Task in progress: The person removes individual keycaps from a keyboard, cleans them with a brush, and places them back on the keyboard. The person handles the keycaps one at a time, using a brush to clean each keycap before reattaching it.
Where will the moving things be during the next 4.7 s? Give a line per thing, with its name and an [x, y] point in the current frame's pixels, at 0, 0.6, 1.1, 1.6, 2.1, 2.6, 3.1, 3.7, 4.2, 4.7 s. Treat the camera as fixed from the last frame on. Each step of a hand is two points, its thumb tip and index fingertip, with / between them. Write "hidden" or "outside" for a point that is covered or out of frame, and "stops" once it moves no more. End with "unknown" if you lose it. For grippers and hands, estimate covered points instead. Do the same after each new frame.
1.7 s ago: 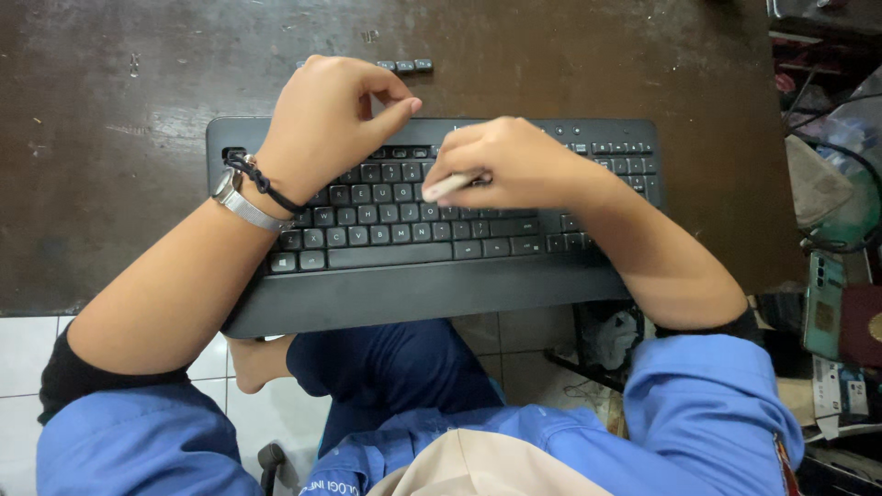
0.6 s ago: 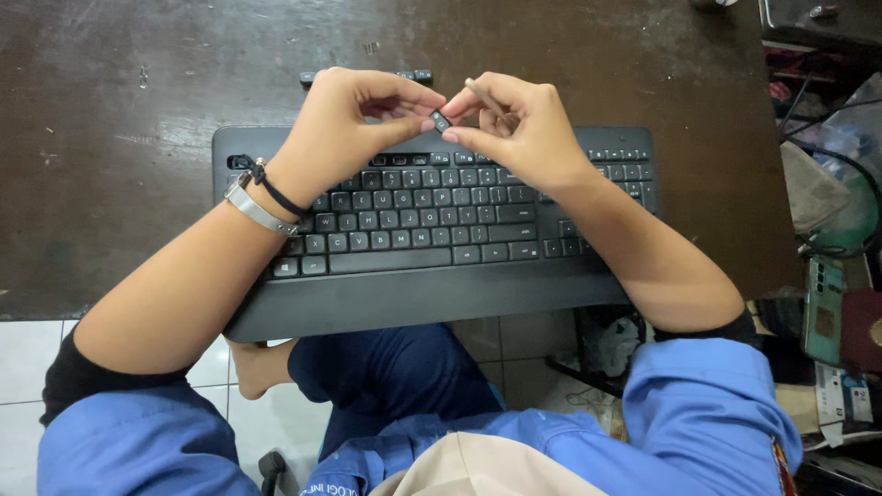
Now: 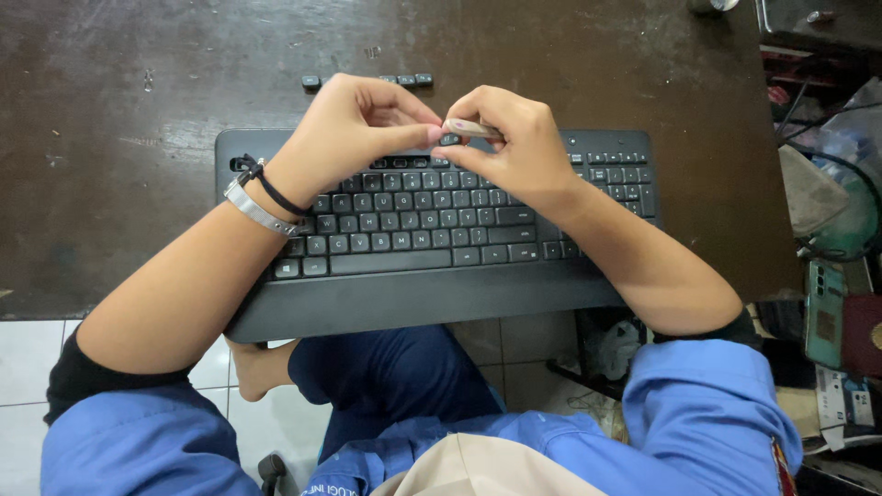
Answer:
small wooden-handled paintbrush: [478, 131] [475, 131] [458, 133] [449, 138] [448, 144] [440, 143] [438, 153] [513, 91] [546, 85] [586, 47]
black keycap: [449, 139] [434, 137] [427, 153] [419, 159] [419, 161] hidden hidden [422, 160] stops
black keycap: [423, 80] [423, 80] [423, 80] [423, 80] [423, 80] [423, 80] [423, 80] [423, 80] [433, 85] [444, 91]
left hand: [442, 141]/[442, 133] [426, 136]/[432, 127] [393, 129]/[407, 132] [414, 166]/[414, 153] [415, 164]/[410, 157] [414, 158]/[389, 157] [416, 159]/[399, 158] [408, 81]/[402, 73] [438, 77]/[436, 69] [454, 100]/[449, 92]
right hand: [432, 155]/[454, 132] [438, 146]/[438, 128] [431, 159]/[434, 150] [425, 166]/[426, 156] [424, 160]/[449, 162] [422, 157]/[453, 161] [423, 161]/[441, 162] [470, 84]/[475, 98] [515, 60]/[505, 77] [601, 26]/[546, 43]

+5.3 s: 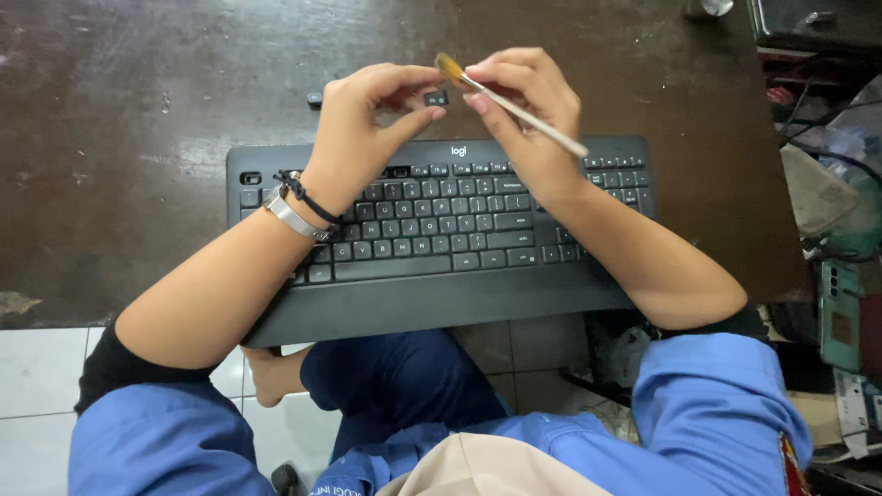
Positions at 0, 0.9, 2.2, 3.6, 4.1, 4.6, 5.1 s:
small wooden-handled paintbrush: [510, 106] [513, 116] [509, 123] [524, 125] [521, 121] [514, 104] [517, 108]
left hand: [444, 113]/[447, 84] [431, 103]/[440, 81] [439, 111]/[444, 101] [443, 120]/[433, 109] [449, 115]/[420, 112] [433, 93]/[433, 77] [429, 100]/[433, 83]
right hand: [475, 93]/[473, 76] [475, 95]/[474, 96] [464, 111]/[463, 107] [482, 108]/[485, 113] [483, 104]/[484, 105] [474, 94]/[474, 94] [473, 98]/[473, 91]

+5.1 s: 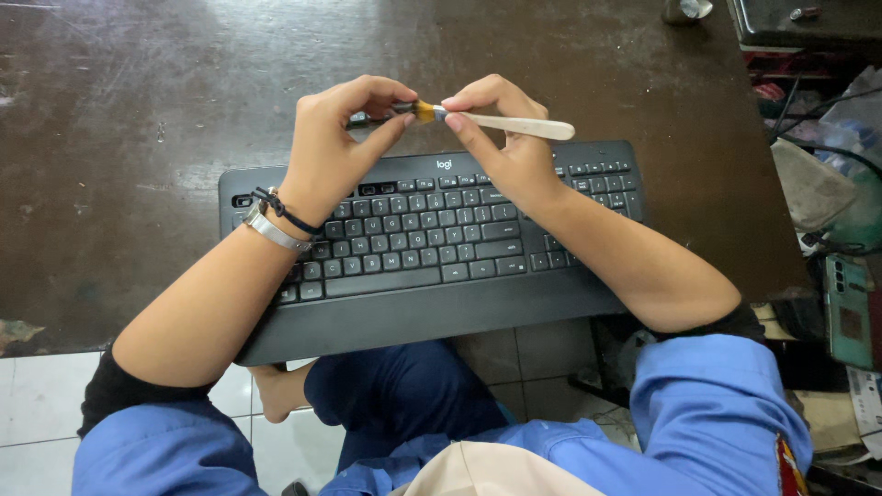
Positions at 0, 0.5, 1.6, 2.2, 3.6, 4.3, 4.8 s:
left hand: [408, 118]/[411, 102] [415, 122]/[429, 108] [412, 121]/[421, 105] [408, 114]/[417, 101] [412, 118]/[423, 110] [406, 108]/[423, 97] [414, 118]/[424, 105]
right hand: [450, 114]/[450, 108] [454, 121]/[455, 115] [460, 112]/[460, 110] [457, 114]/[454, 112] [469, 107]/[466, 104] [463, 112]/[460, 109] [463, 113]/[461, 116]

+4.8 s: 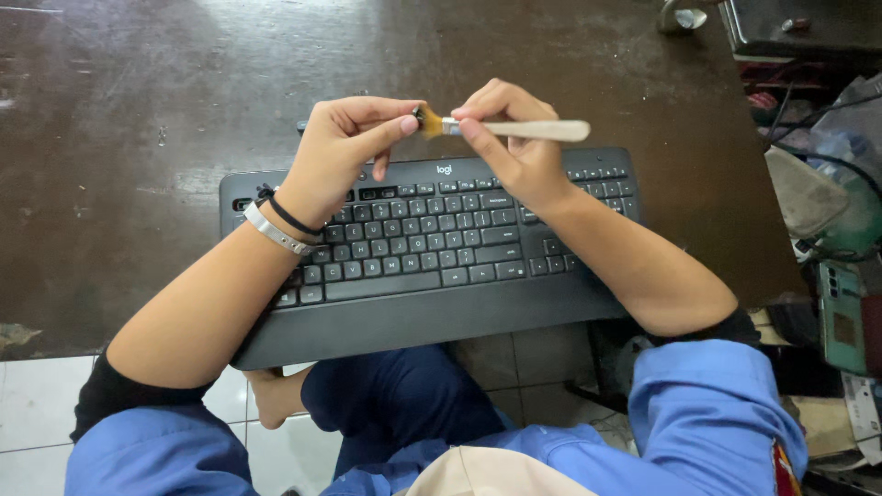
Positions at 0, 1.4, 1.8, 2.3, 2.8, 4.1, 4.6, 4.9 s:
small wooden-handled paintbrush: [502, 128] [494, 131] [509, 108] [491, 138] [492, 141] [492, 155] [499, 136] [494, 151]
right hand: [463, 118]/[462, 121] [459, 126]/[460, 118] [469, 102]/[471, 99] [451, 134]/[455, 128] [452, 135]/[456, 128] [452, 143]/[455, 141] [463, 119]/[467, 113] [452, 139]/[456, 130]

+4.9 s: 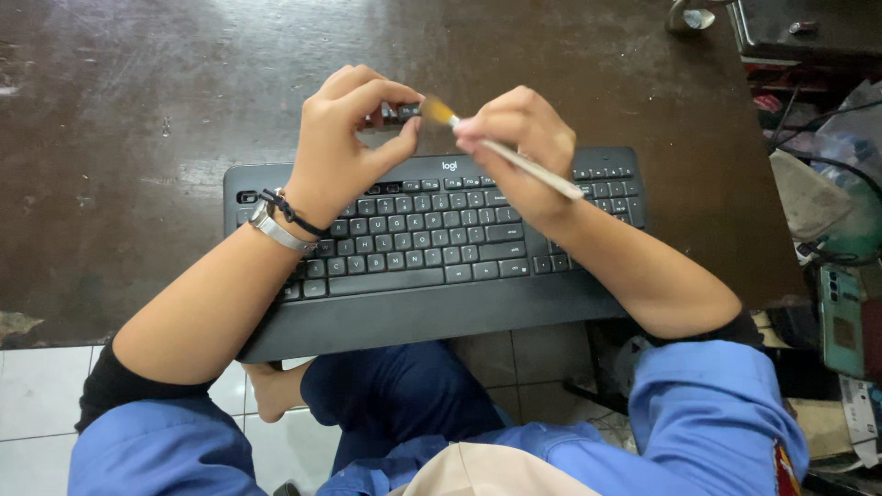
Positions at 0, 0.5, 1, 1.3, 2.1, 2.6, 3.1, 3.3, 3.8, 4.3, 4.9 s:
small wooden-handled paintbrush: [502, 149] [494, 147] [471, 168] [491, 151] [504, 145] [502, 133] [506, 130] [478, 155] [499, 134] [488, 155] [514, 96]
black keycap: [409, 110] [411, 115] [411, 116] [410, 116] [420, 125] [418, 116] [418, 124] [423, 125] [416, 124] [421, 123] [416, 113]
left hand: [412, 120]/[419, 110] [416, 121]/[417, 111] [414, 131]/[421, 117] [417, 125]/[417, 113] [429, 134]/[426, 117] [423, 129]/[423, 109] [423, 131]/[425, 119] [424, 134]/[427, 121] [424, 128]/[422, 121] [424, 133]/[427, 119] [426, 122]/[427, 103]
right hand: [460, 136]/[465, 127] [458, 138]/[447, 131] [448, 154]/[430, 148] [457, 141]/[442, 135] [473, 135]/[455, 138] [470, 131]/[453, 138] [469, 128]/[453, 129] [447, 150]/[434, 146] [463, 128]/[448, 126] [455, 144]/[439, 144] [479, 95]/[464, 110]

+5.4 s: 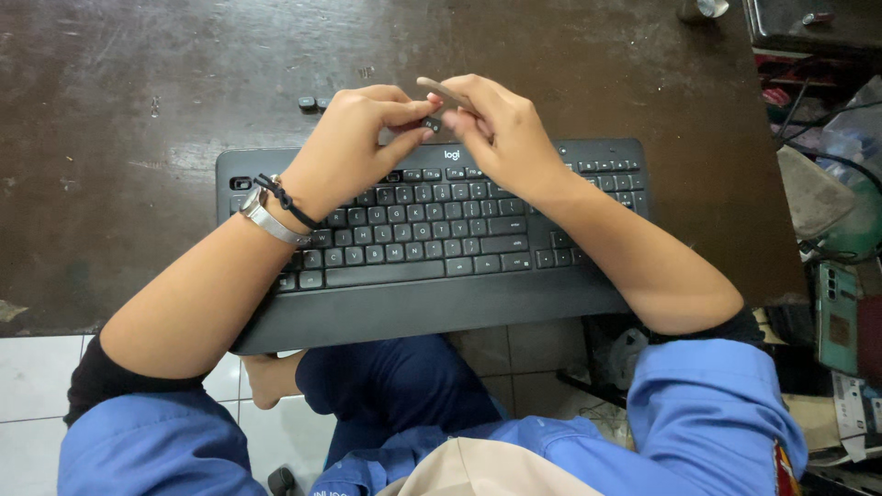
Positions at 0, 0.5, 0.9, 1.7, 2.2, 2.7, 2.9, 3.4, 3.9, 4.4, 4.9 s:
small wooden-handled paintbrush: [455, 99] [445, 122] [436, 127] [422, 163] [401, 146] [411, 149] [411, 147] [421, 131] [410, 149] stops
black keycap: [431, 124] [426, 128] [403, 165] [401, 179] [393, 168] [396, 170] [397, 169] [397, 144] [394, 169] stops
left hand: [430, 133]/[442, 105] [423, 139]/[432, 117] [400, 169]/[397, 163] [385, 184]/[373, 169] [387, 178]/[376, 156] [387, 175]/[379, 164] [391, 174]/[367, 164] [390, 150]/[383, 145] [381, 172]/[358, 164] [382, 166]/[357, 164] [387, 175]/[368, 166]
right hand: [448, 113]/[439, 97] [435, 138]/[435, 126] [422, 153]/[432, 135] [419, 183]/[414, 176] [403, 172]/[408, 168] [403, 175]/[403, 168] [403, 174]/[403, 167] [403, 149]/[406, 140] [401, 173]/[399, 166] stops

